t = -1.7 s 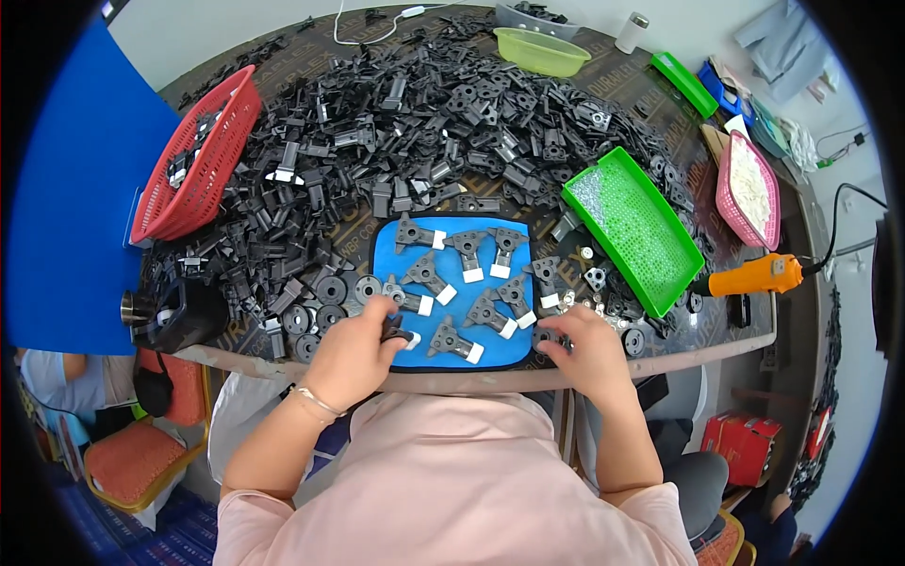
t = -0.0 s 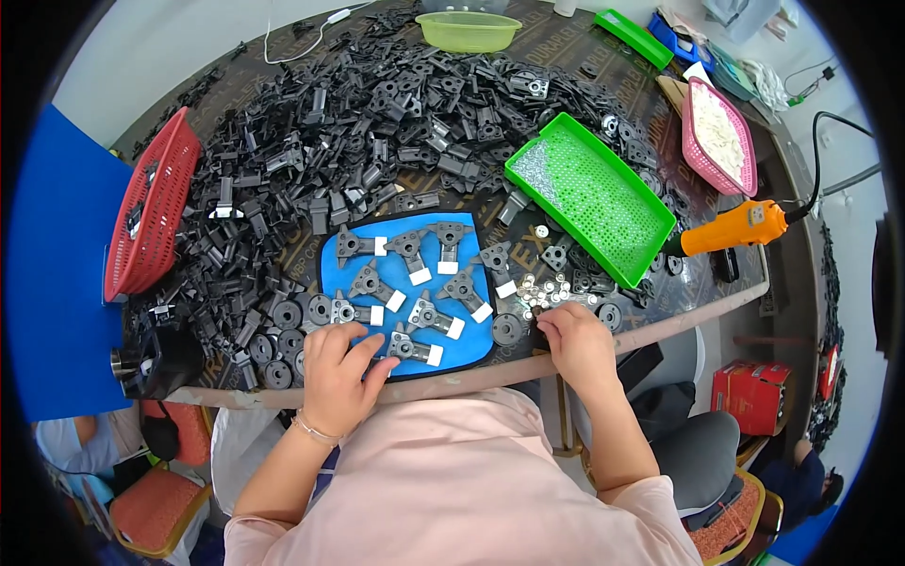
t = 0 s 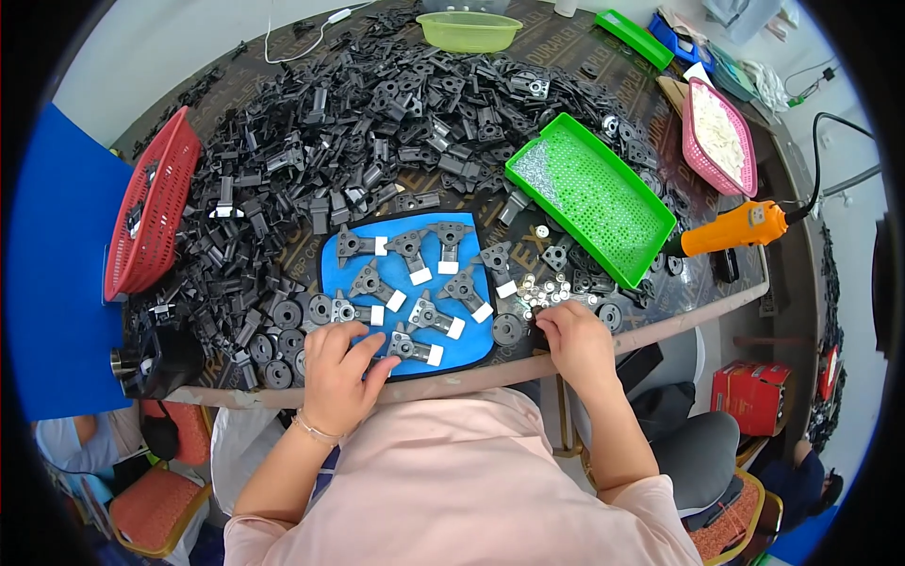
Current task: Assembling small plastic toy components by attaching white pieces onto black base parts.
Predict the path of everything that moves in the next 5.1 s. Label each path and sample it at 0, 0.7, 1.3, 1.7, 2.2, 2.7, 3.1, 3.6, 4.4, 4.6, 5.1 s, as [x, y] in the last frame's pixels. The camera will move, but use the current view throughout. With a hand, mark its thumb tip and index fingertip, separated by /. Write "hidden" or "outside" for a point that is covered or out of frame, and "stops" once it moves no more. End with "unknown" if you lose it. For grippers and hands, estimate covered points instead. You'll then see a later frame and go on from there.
small silver metal bushing: hidden hidden hidden [520, 287] [493, 260] [498, 259] [494, 264] hidden hidden hidden hidden
small silver metal bushing: hidden hidden hidden hidden hidden hidden hidden hidden hidden [482, 252] [450, 240]
left hand: [391, 363]/[380, 339] [387, 359]/[375, 339] [386, 353]/[377, 333] [386, 348]/[377, 329] [390, 348]/[382, 330] [383, 351]/[372, 333] [382, 354]/[372, 337] [381, 355]/[369, 337] [380, 357]/[369, 338] [377, 357]/[364, 338] [367, 357]/[354, 338]
right hand: [541, 326]/[542, 318] [465, 291]/[463, 281] [507, 260]/[507, 253] [531, 291]/[527, 279] [500, 260]/[503, 259] [501, 264]/[507, 257] [499, 268]/[505, 261] [498, 266]/[504, 249] [498, 267]/[503, 251] [480, 253]/[483, 238] [453, 241]/[460, 221]

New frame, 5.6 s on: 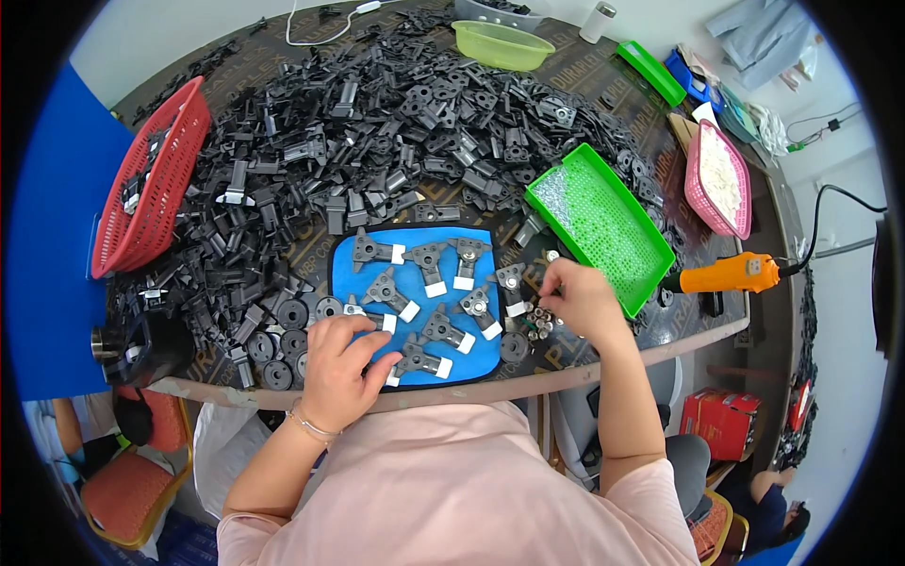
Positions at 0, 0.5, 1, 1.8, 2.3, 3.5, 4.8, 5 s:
left hand: [394, 358]/[386, 341] [402, 358]/[395, 340] [385, 363]/[375, 344] [363, 363]/[351, 346] [360, 365]/[350, 345] [357, 366]/[345, 347] stops
right hand: [544, 299]/[549, 284] [537, 312]/[541, 296] [434, 262]/[438, 259] [434, 267]/[436, 248] [435, 270]/[434, 248] [431, 269]/[432, 252] [430, 267]/[434, 251] [412, 281]/[415, 261]

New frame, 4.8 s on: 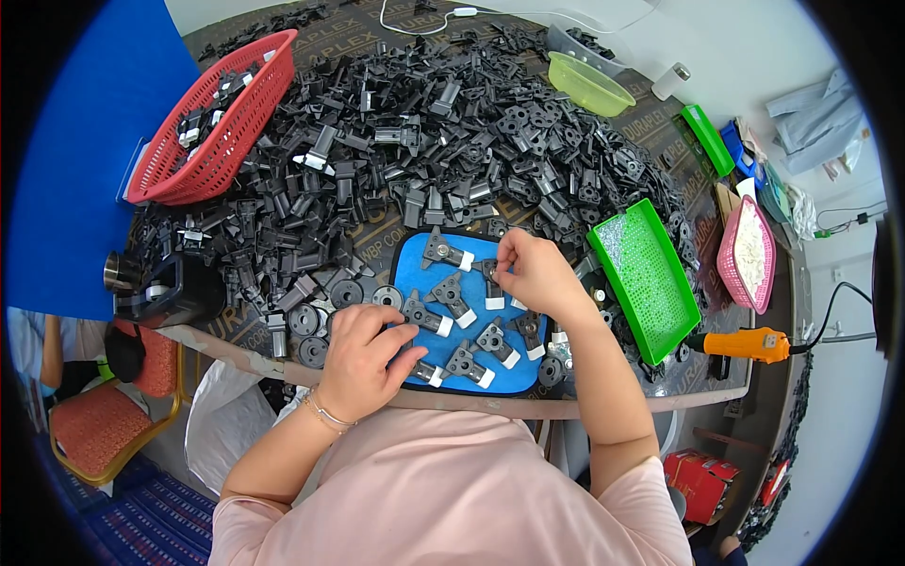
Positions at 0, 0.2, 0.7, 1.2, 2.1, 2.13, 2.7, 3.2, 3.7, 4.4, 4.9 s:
right hand: [499, 274]/[507, 260] [482, 283]/[488, 266] [455, 292]/[463, 273] [442, 249]/[449, 238] [612, 351]/[620, 347] [610, 350]/[618, 345] [598, 355]/[608, 343] [506, 334]/[514, 322] [503, 335]/[506, 325] [608, 338]/[615, 333] [603, 340]/[602, 337]

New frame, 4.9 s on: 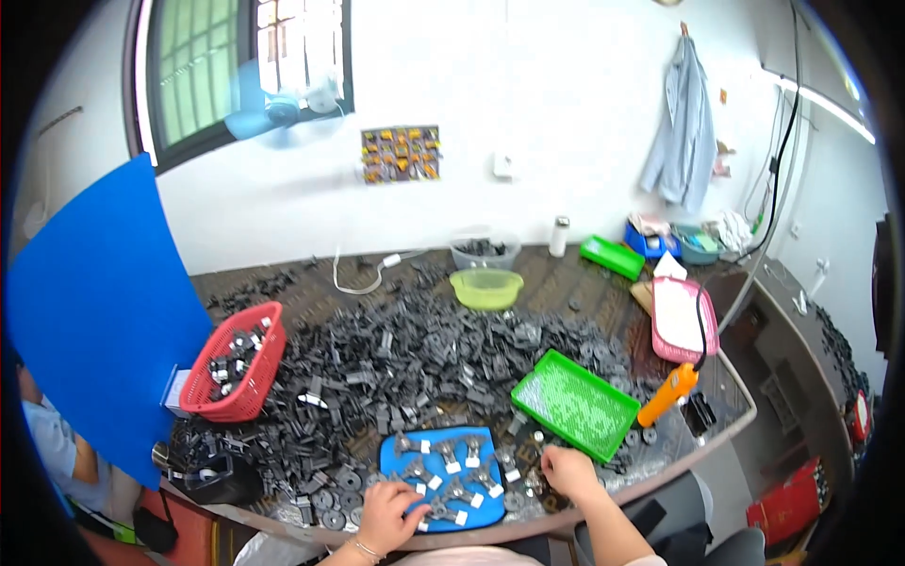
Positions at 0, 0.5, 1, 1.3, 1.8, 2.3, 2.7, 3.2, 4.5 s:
right hand: [547, 467]/[546, 465] [548, 481]/[553, 473] [548, 483]/[552, 472] [545, 485]/[549, 473] [554, 482]/[552, 478] [488, 497]/[491, 486] [451, 516]/[445, 513] [458, 517]/[457, 514] [413, 489]/[418, 479]

